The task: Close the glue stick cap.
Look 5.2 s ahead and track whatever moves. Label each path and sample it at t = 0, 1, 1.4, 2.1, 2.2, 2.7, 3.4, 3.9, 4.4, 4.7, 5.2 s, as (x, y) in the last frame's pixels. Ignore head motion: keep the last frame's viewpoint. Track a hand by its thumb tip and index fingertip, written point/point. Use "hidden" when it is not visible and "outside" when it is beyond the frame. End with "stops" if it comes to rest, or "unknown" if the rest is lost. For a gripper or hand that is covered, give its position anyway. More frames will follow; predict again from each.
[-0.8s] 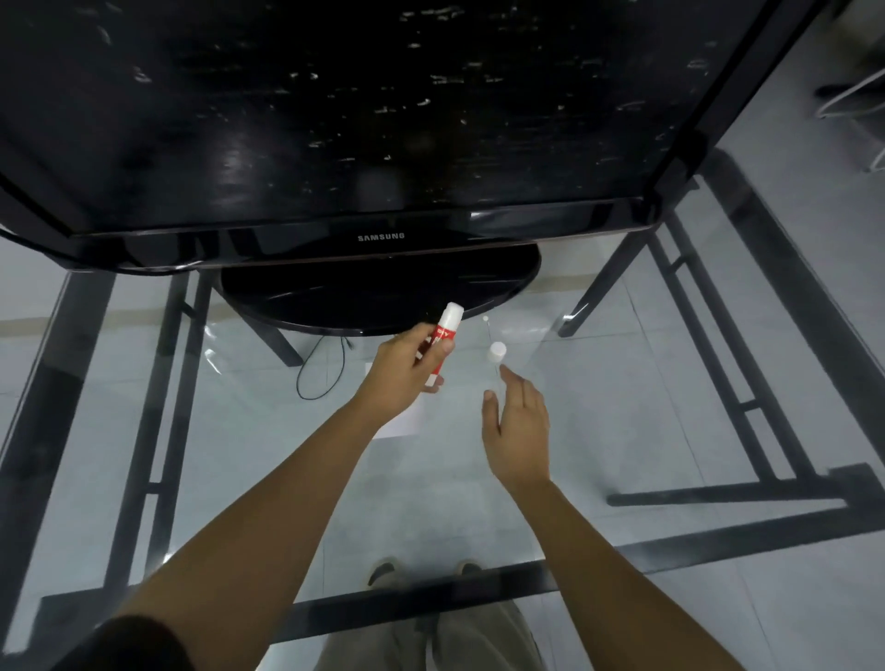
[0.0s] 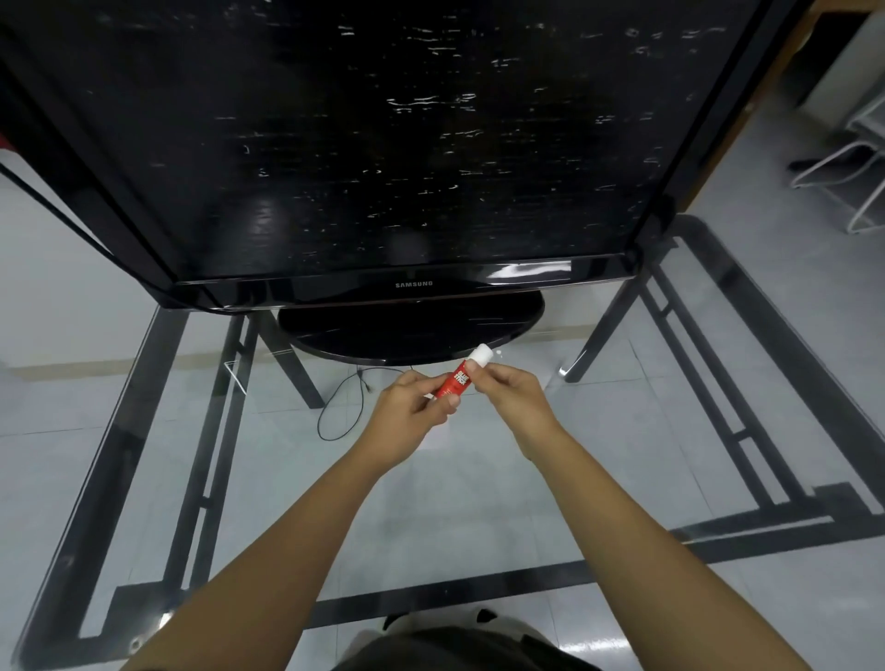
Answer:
red and white glue stick: (459, 376) (467, 358) (459, 358) (465, 354) (464, 357) (463, 357) (465, 352) (464, 352) (472, 354) (454, 356) (422, 346)
left hand: (456, 394)/(456, 371) (445, 378)/(448, 372) (419, 355)/(444, 394) (430, 368)/(441, 383) (420, 359)/(439, 396) (429, 364)/(447, 400) (440, 373)/(441, 373) (426, 353)/(443, 375) (455, 376)/(457, 374) (443, 373)/(443, 368) (410, 364)/(411, 359)
right hand: (466, 361)/(458, 375) (476, 342)/(469, 349) (469, 343)/(461, 347) (476, 340)/(468, 342) (473, 342)/(464, 344) (475, 341)/(465, 345) (481, 338)/(471, 339) (479, 335)/(466, 342) (482, 337)/(468, 344) (487, 354)/(486, 339) (509, 388)/(501, 363)

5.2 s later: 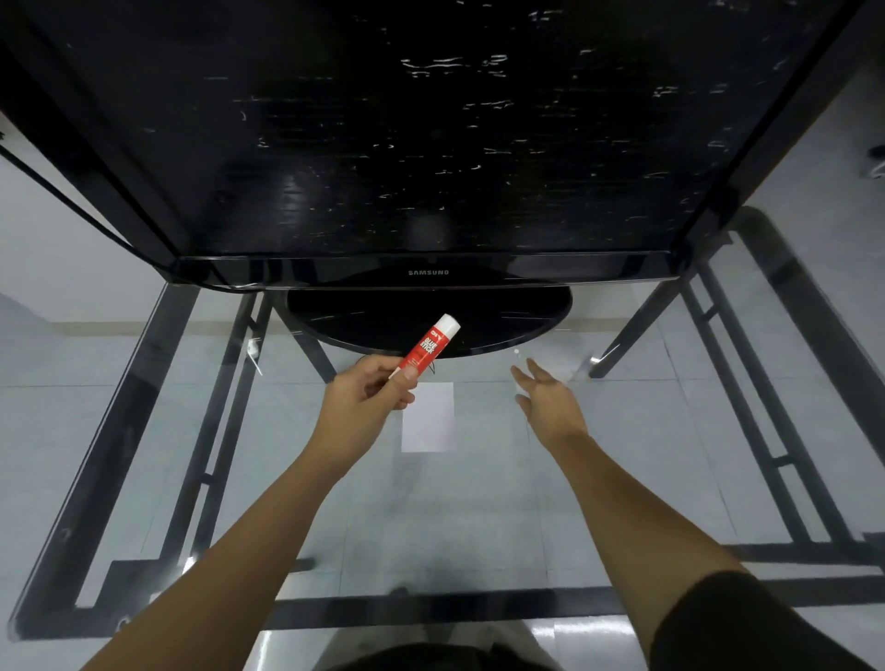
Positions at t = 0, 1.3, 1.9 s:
red and white glue stick: (426, 350) (448, 374) (483, 372)
white glue stick cap: hidden (484, 355) (507, 356)
left hand: (411, 370)/(413, 362) (435, 390)/(439, 371) (423, 381)/(416, 355)
right hand: (524, 394)/(517, 364) (486, 365)/(485, 339) (489, 368)/(502, 343)

